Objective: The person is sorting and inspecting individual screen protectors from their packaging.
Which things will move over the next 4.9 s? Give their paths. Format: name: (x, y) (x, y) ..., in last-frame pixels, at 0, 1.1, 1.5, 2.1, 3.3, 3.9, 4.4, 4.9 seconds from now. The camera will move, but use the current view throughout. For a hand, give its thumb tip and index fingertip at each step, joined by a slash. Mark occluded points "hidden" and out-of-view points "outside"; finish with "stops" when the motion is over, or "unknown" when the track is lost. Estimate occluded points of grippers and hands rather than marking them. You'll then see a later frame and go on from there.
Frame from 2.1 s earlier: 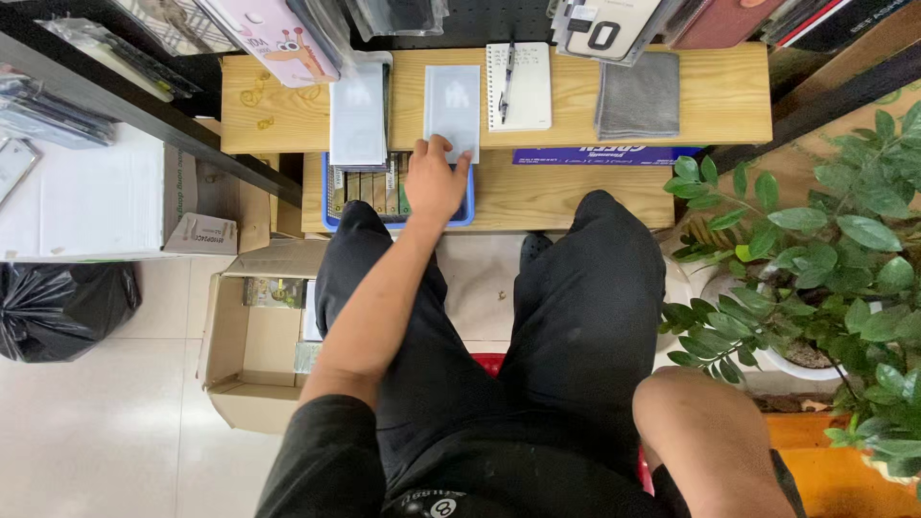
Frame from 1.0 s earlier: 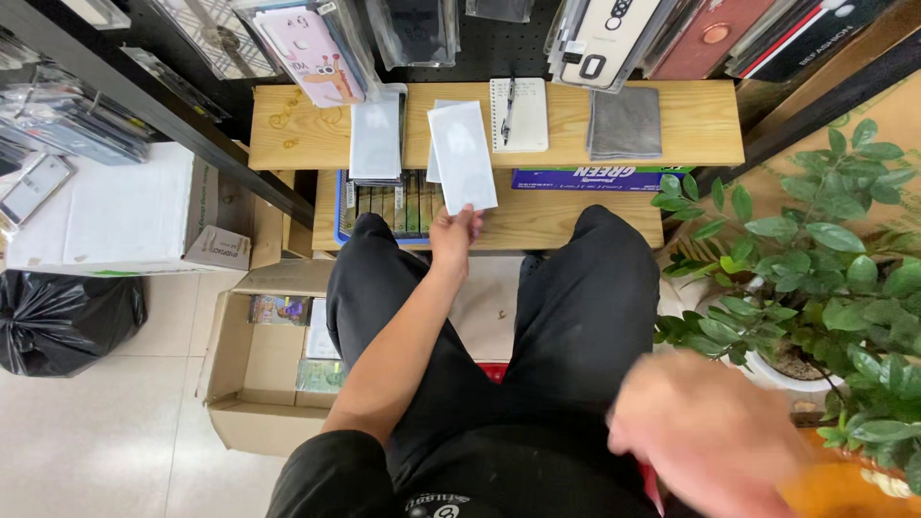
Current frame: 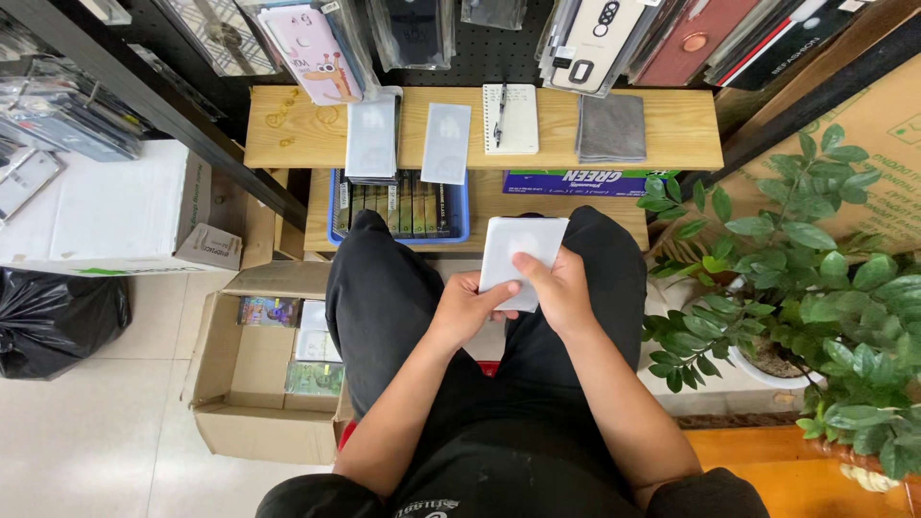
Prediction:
white paper sleeve: (520, 259) (514, 323) (518, 331) (524, 364) (512, 341) (502, 291) (469, 280) (449, 265)
black glass screen protector: hidden (534, 256) (541, 257) (550, 278) (603, 260) (513, 301) (482, 299) (470, 281)
left hand: (523, 285)/(517, 294) (476, 305)/(542, 332) (480, 316)/(545, 344) (509, 392)/(558, 368) (478, 326)/(562, 360) (470, 283)/(554, 303) (428, 292)/(520, 297) (431, 280)/(502, 267)
right hand: (513, 254)/(516, 257) (571, 254)/(548, 249) (553, 247)/(556, 254) (595, 238)/(533, 218) (703, 192)/(626, 180) (591, 225)/(559, 205) (563, 252)/(573, 260) (574, 245)/(595, 225)

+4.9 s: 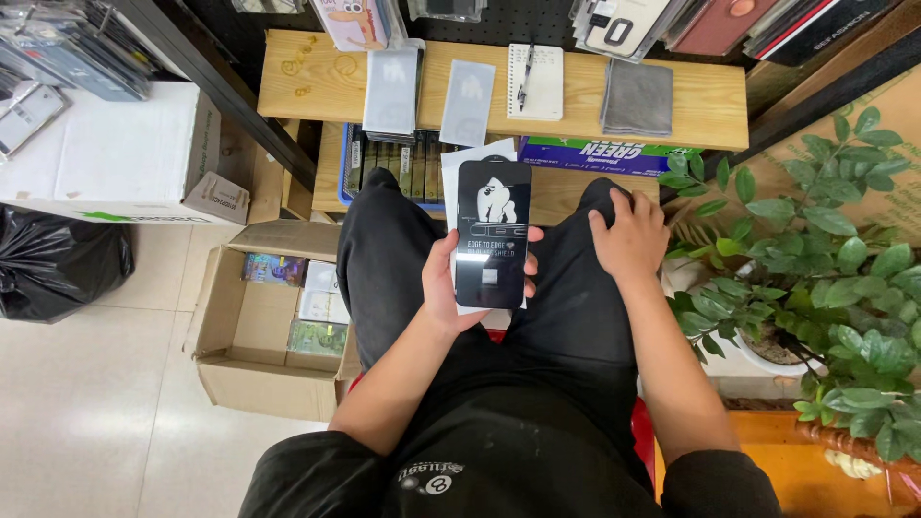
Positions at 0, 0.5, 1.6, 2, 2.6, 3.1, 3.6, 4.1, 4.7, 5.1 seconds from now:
white paper sleeve: (472, 216) (476, 225) (459, 221) (473, 221) (458, 213) (439, 207) (453, 215) (486, 225) (497, 221) (495, 224)
black glass screen protector: (492, 233) (499, 243) (488, 237) (501, 248) (488, 239) (471, 233) (495, 244) (509, 260) (505, 255) (513, 268)
left hand: (453, 230)/(526, 221) (457, 240)/(535, 235) (449, 231)/(505, 220) (464, 245)/(524, 242) (448, 227)/(507, 223) (428, 218)/(501, 216) (451, 238)/(519, 236) (469, 240)/(536, 257) (460, 228)/(525, 234) (467, 229)/(536, 247)
right hand: (592, 213)/(615, 193) (559, 259)/(564, 247) (493, 348)/(482, 284) (532, 286)/(538, 213) (478, 358)/(465, 296) (500, 353)/(492, 294) (482, 362)/(461, 315) (545, 272)/(538, 198) (492, 344)/(461, 291) (502, 297)/(478, 227)

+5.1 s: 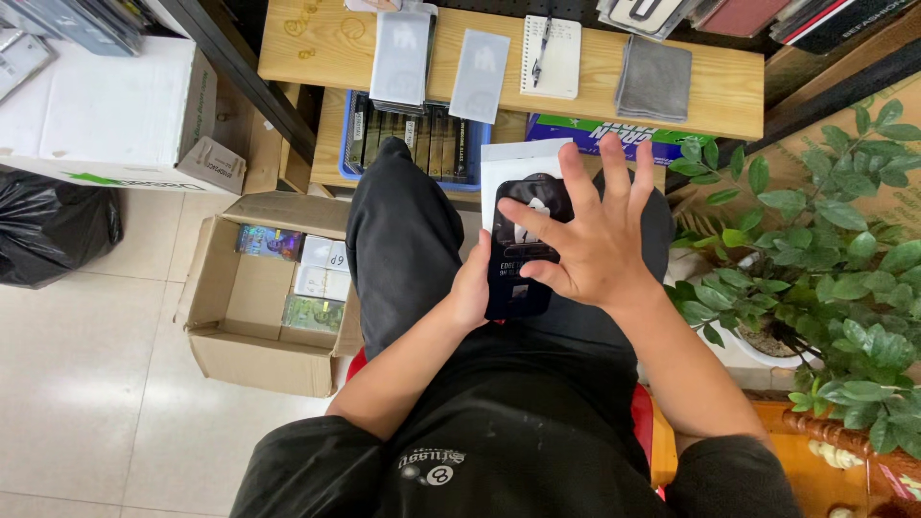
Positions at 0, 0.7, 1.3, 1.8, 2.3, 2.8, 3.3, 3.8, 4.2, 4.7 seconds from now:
white paper sleeve: (511, 201) (498, 192) (501, 190) (443, 172) (416, 172) (416, 176) (444, 186) (492, 198) (525, 213) (516, 211)
black glass screen protector: (527, 248) (518, 246) (514, 243) (479, 214) (459, 202) (462, 207) (477, 206) (511, 212) (549, 225) (565, 220)
left hand: (482, 205)/(551, 227) (471, 232)/(526, 231) (474, 217)/(541, 220) (432, 191)/(483, 189) (412, 188)/(478, 173) (418, 190)/(476, 178) (457, 196)/(472, 183) (517, 242)/(503, 179) (562, 302)/(521, 171) (540, 270)/(514, 175)
right hand: (518, 276)/(496, 203) (519, 257)/(527, 172) (541, 257)/(553, 165) (513, 299)/(518, 216) (506, 325)/(511, 253) (478, 333)/(474, 273) (500, 332)/(483, 275) (557, 319)/(522, 248) (578, 285)/(548, 212) (601, 212)/(608, 141)

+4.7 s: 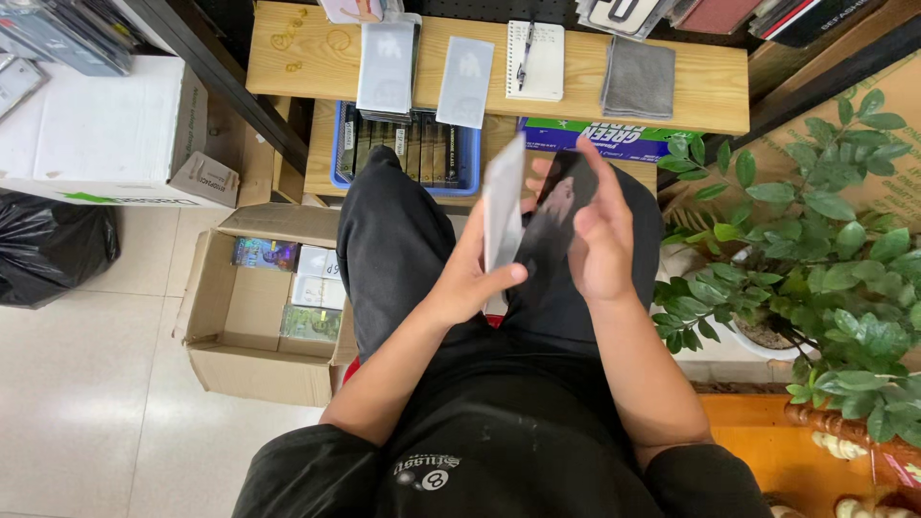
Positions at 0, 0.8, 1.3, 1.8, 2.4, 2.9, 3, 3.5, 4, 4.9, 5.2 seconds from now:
white paper sleeve: (502, 216) (461, 201) (472, 205) (467, 201) (516, 241) (491, 208) (486, 202) (484, 187) (464, 199) (460, 190) (470, 187)
black glass screen protector: (551, 223) (558, 259) (561, 252) (526, 269) (635, 188) (566, 219) (562, 214) (557, 226) (512, 253) (527, 253) (528, 254)
left hand: (528, 273)/(500, 180) (439, 207)/(508, 190) (501, 229)/(494, 188) (519, 241)/(427, 179) (510, 245)/(514, 224) (499, 237)/(506, 193) (488, 241)/(505, 205) (513, 290)/(494, 195) (469, 298)/(466, 215) (465, 286)/(471, 204) (475, 283)/(476, 205)
right hand: (585, 214)/(590, 143) (615, 203)/(552, 184) (618, 222)/(582, 167) (571, 255)/(548, 199) (718, 163)/(680, 94) (638, 188)/(614, 117) (636, 205)/(636, 119) (588, 271)/(664, 162) (537, 290)/(592, 195) (544, 293)/(620, 214) (543, 300)/(629, 218)

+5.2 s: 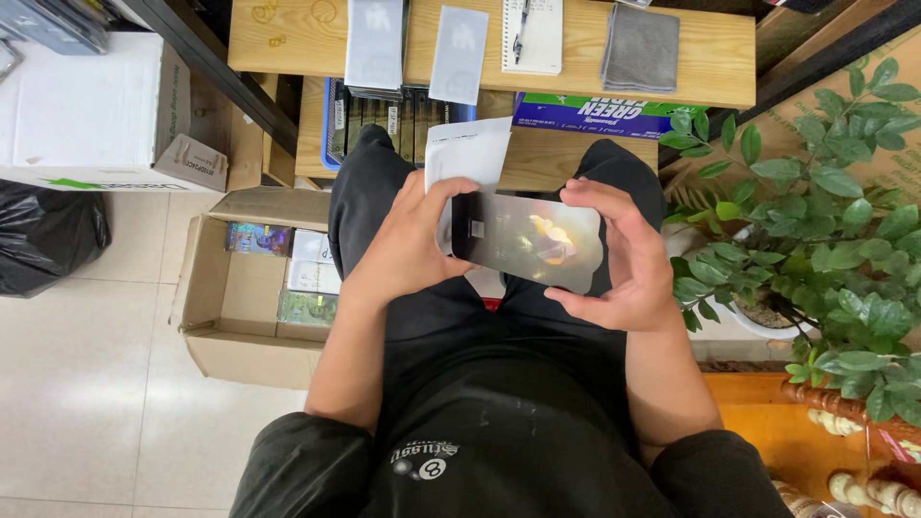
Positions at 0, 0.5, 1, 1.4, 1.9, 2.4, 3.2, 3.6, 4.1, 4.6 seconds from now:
white paper sleeve: (465, 170) (535, 241) (534, 357) (510, 331) (495, 220) (492, 219) (485, 230) (499, 238) (522, 268) (518, 293)
black glass screen protector: (527, 240) (548, 248) (531, 275) (559, 252) (569, 231) (572, 236) (553, 261) (645, 208) (608, 212) (572, 190)
left hand: (472, 270)/(472, 189) (542, 320)/(548, 241) (486, 319)/(546, 289) (494, 263)/(531, 280) (511, 220)/(511, 197) (501, 222)/(446, 141) (475, 195)/(480, 184) (507, 232)/(504, 239) (527, 261)/(518, 267) (536, 265)/(509, 276)
right hand: (542, 288)/(634, 202) (536, 234)/(590, 138) (628, 174)/(550, 137) (641, 162)/(531, 161) (667, 143)/(547, 139) (665, 157)/(547, 150) (625, 207)/(533, 195) (804, 169)/(693, 117) (708, 135)/(564, 147) (668, 95)/(536, 118)

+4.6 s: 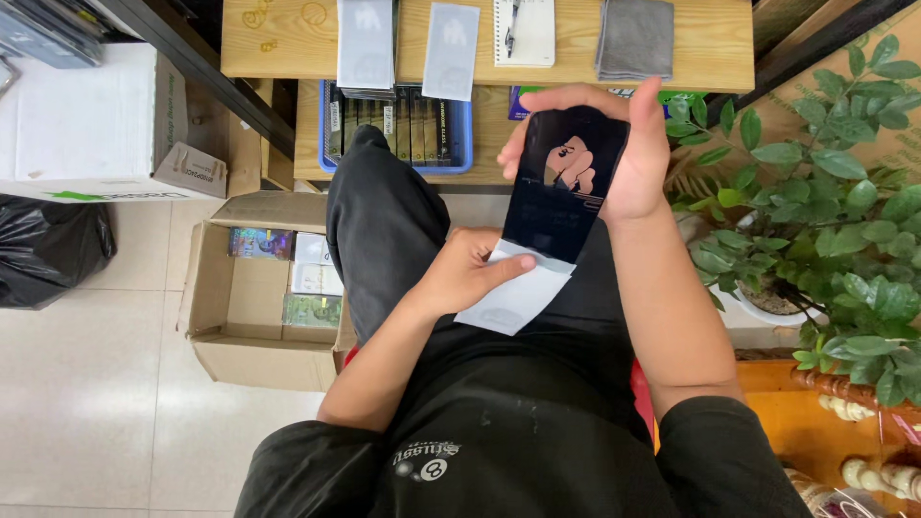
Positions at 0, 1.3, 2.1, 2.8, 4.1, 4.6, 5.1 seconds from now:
white paper sleeve: (515, 289) (499, 240) (473, 158) (373, 38) (373, 21) stops
black glass screen protector: (563, 184) (510, 196) hidden hidden hidden hidden hidden
white paper sleeve: (450, 52) (450, 52) (450, 52) (450, 52) (464, 135) (468, 128) (495, 178)
black glass screen protector: hidden hidden hidden hidden hidden (463, 56) (526, 109)
left hand: (532, 260)/(506, 273) (477, 210)/(470, 192) (455, 166)/(430, 126) (365, 46)/(352, 22) (458, 97)/(483, 61) (467, 90)/(504, 98) (501, 137)/(535, 143)
right hand: (656, 84)/(524, 112) (562, 185)/(489, 181) (523, 127)/(526, 100) (466, 92)/(458, 90) (478, 193)/(471, 178) (478, 169)/(480, 159) (567, 120)/(518, 73)

